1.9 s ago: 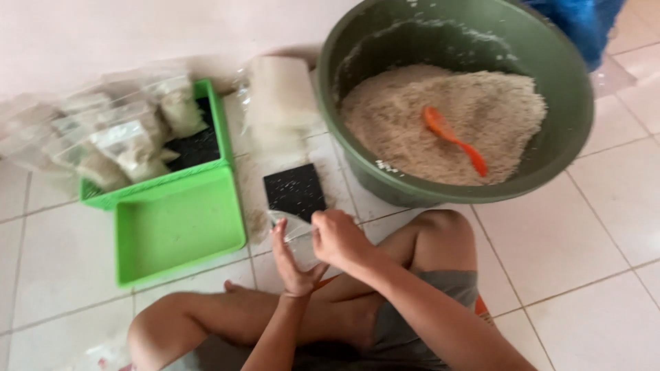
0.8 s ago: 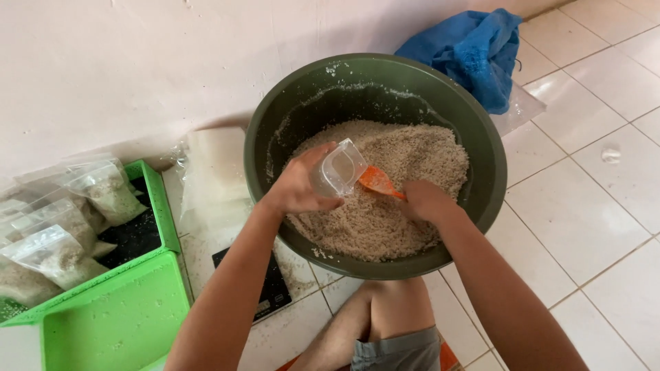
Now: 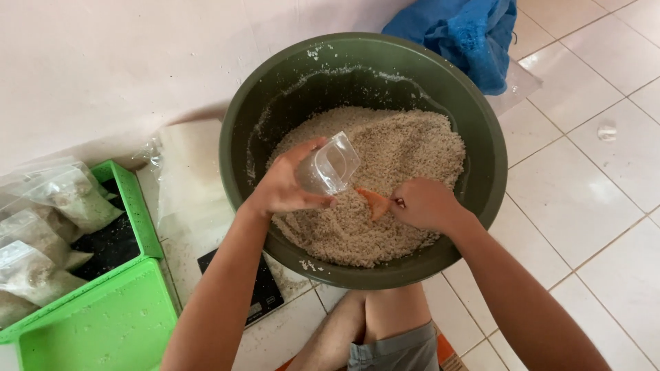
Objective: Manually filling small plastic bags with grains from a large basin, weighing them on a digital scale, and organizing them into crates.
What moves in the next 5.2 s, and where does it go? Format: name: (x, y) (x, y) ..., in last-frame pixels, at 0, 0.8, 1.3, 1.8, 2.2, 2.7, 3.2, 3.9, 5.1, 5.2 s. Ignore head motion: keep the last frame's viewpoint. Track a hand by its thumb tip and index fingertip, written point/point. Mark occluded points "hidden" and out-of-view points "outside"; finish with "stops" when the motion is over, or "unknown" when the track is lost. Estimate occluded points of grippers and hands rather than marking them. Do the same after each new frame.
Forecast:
clear zip bag: (327, 168) (345, 161) (342, 163) (341, 163) (342, 163) (344, 165) (343, 164) (343, 165) (328, 158) (321, 154)
orange plastic scoop: (386, 204) (407, 153) (385, 157) (417, 215) (418, 218) (414, 160) (374, 163) (395, 209) (354, 150) (383, 137)
left hand: (337, 207)/(326, 144) (365, 202)/(335, 133) (354, 199)/(330, 131) (352, 198)/(330, 136) (352, 200)/(332, 136) (356, 198)/(327, 125) (355, 196)/(328, 125) (354, 196)/(325, 124) (349, 186)/(303, 117) (343, 182)/(297, 114)
right hand: (394, 197)/(414, 216) (418, 161)/(419, 160) (404, 164)/(416, 184) (430, 217)/(441, 227) (427, 215)/(448, 232) (428, 171)/(433, 173) (394, 168)/(404, 188) (407, 212)/(414, 218) (378, 154)/(393, 173) (403, 147)/(415, 151)

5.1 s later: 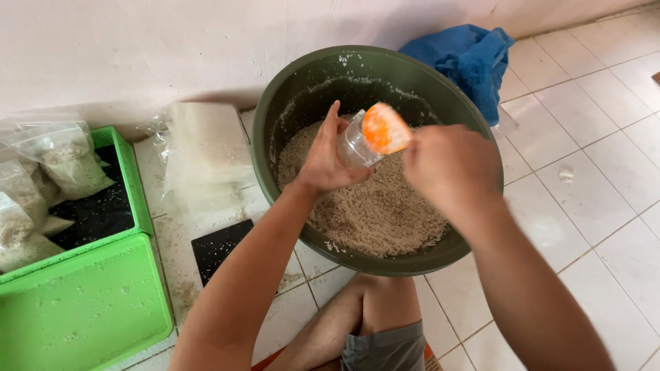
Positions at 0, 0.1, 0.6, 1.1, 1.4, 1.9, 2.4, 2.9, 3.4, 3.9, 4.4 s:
orange plastic scoop: (397, 135) (422, 128) (396, 180) (400, 196) (445, 155) (390, 150) (438, 142) (402, 225) (442, 185) (407, 146) (417, 140)
left hand: (370, 173)/(336, 104) (367, 169)/(333, 100) (365, 171)/(325, 92) (375, 181)/(342, 109) (383, 180)/(346, 107) (378, 181)/(339, 108) (377, 182)/(339, 109) (377, 177)/(338, 108) stops
right hand: (419, 141)/(423, 162) (439, 140)/(443, 147) (411, 189)/(413, 194) (412, 200)/(415, 205) (463, 167)/(459, 168) (405, 161)/(412, 177) (455, 154)/(461, 164) (411, 218)/(431, 232) (462, 195)/(463, 199) (421, 148)/(430, 173) (437, 152)/(441, 159)

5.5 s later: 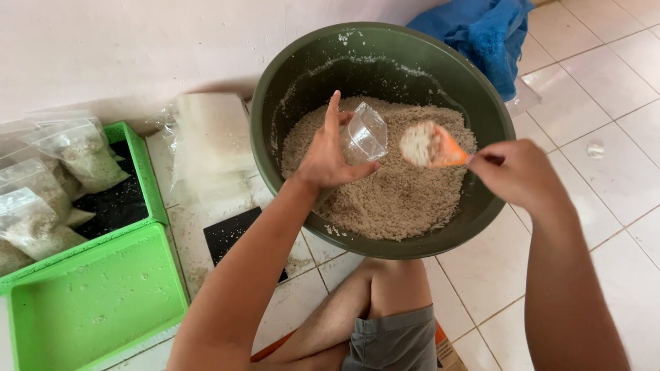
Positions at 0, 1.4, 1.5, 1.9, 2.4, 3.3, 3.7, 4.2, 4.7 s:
clear zip bag: (360, 138) (358, 138) (359, 138) (358, 137) (356, 140) (322, 138) (284, 143) (294, 139) (306, 140)
orange plastic scoop: (452, 153) (402, 162) (396, 176) (415, 169) (418, 127) (425, 144) (409, 164) (388, 200) (390, 206)
left hand: (375, 165)/(337, 91) (373, 162)/(331, 92) (373, 164)/(333, 93) (372, 162)/(331, 92) (367, 164)/(331, 91) (341, 162)/(293, 83) (304, 160)/(237, 98) (322, 158)/(254, 100) (335, 157)/(269, 98)
right hand: (476, 164)/(475, 165) (421, 176)/(429, 180) (409, 178)/(416, 186) (432, 178)/(432, 179) (443, 143)/(442, 150) (441, 162)/(442, 159) (421, 178)/(427, 177) (403, 200)/(414, 212) (405, 198)/(421, 218)

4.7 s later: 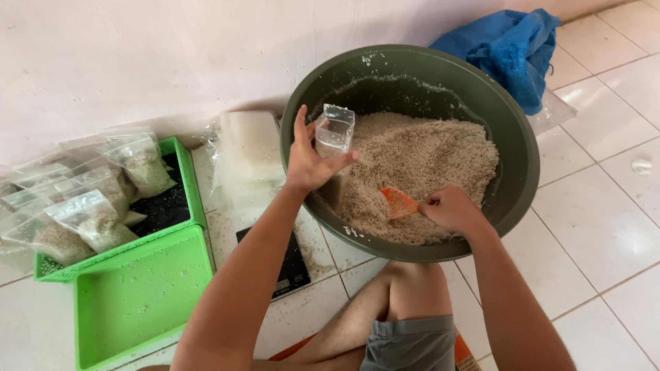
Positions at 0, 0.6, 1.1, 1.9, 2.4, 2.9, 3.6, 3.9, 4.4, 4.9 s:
clear zip bag: (333, 144) (337, 145) (341, 148) (335, 144) (337, 145) (335, 147) (337, 160) (332, 158) (349, 148) (349, 168)
orange plastic scoop: (408, 206) (412, 122) (354, 132) (384, 180) (418, 144) (356, 131) (423, 204) (417, 219) stops
left hand: (359, 160)/(302, 108) (361, 164)/(302, 111) (361, 168)/(307, 110) (358, 163)/(300, 108) (357, 165)/(303, 111) (356, 168)/(304, 110) (326, 123)/(335, 118) (324, 120)/(330, 120) (320, 112)/(326, 111) (311, 133)/(315, 134)
right hand: (423, 200)/(438, 219) (435, 134)/(440, 134) (376, 146)/(388, 149) (399, 177)/(411, 194) (445, 156)/(446, 159) (376, 142)/(391, 147) (444, 209)/(450, 223) (380, 191)/(393, 173) (378, 152)/(380, 154) (380, 158)/(381, 152)

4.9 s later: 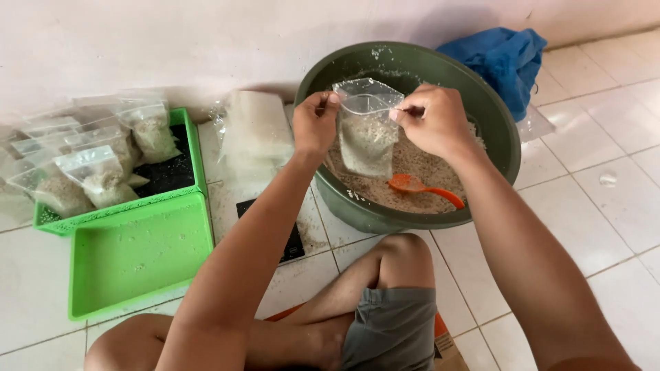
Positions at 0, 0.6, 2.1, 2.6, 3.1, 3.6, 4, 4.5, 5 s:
clear zip bag: (367, 129) (322, 109) (266, 232) (260, 235) stops
left hand: (335, 96)/(338, 99) (278, 73)/(282, 72) (258, 229)/(253, 201) (243, 237)/(235, 213) (242, 237)/(227, 215) (243, 235)/(226, 223) (252, 239)/(239, 221) (248, 235)/(235, 221) (253, 232)/(246, 213)
right hand: (398, 118)/(399, 112) (366, 91)/(368, 86) (275, 226)/(273, 216) (277, 225)/(275, 222) (278, 228)/(277, 224) (277, 228)/(277, 224) (279, 228)/(277, 224) (267, 231)/(267, 225) (267, 228)/(268, 225)

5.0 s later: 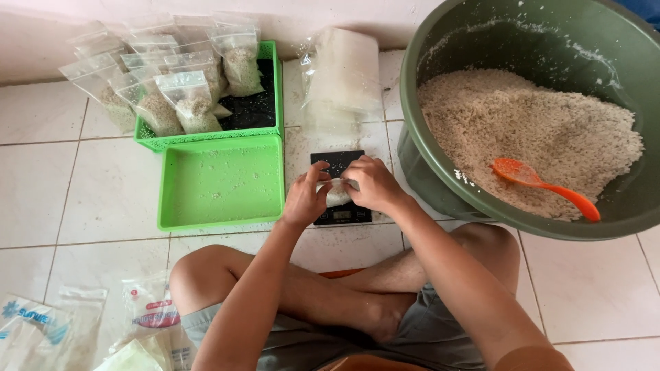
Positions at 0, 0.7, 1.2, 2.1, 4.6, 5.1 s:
clear zip bag: (336, 193) (337, 192) (342, 190) (348, 189) (246, 83) (246, 83)
left hand: (329, 187)/(327, 166) (331, 185)/(331, 166) (336, 190)/(340, 170) (338, 185)/(341, 169) (272, 110)/(238, 110) (258, 104)/(230, 106)
right hand: (343, 185)/(345, 182) (339, 185)/(343, 184) (350, 185)/(353, 184) (362, 183)/(362, 182) unknown

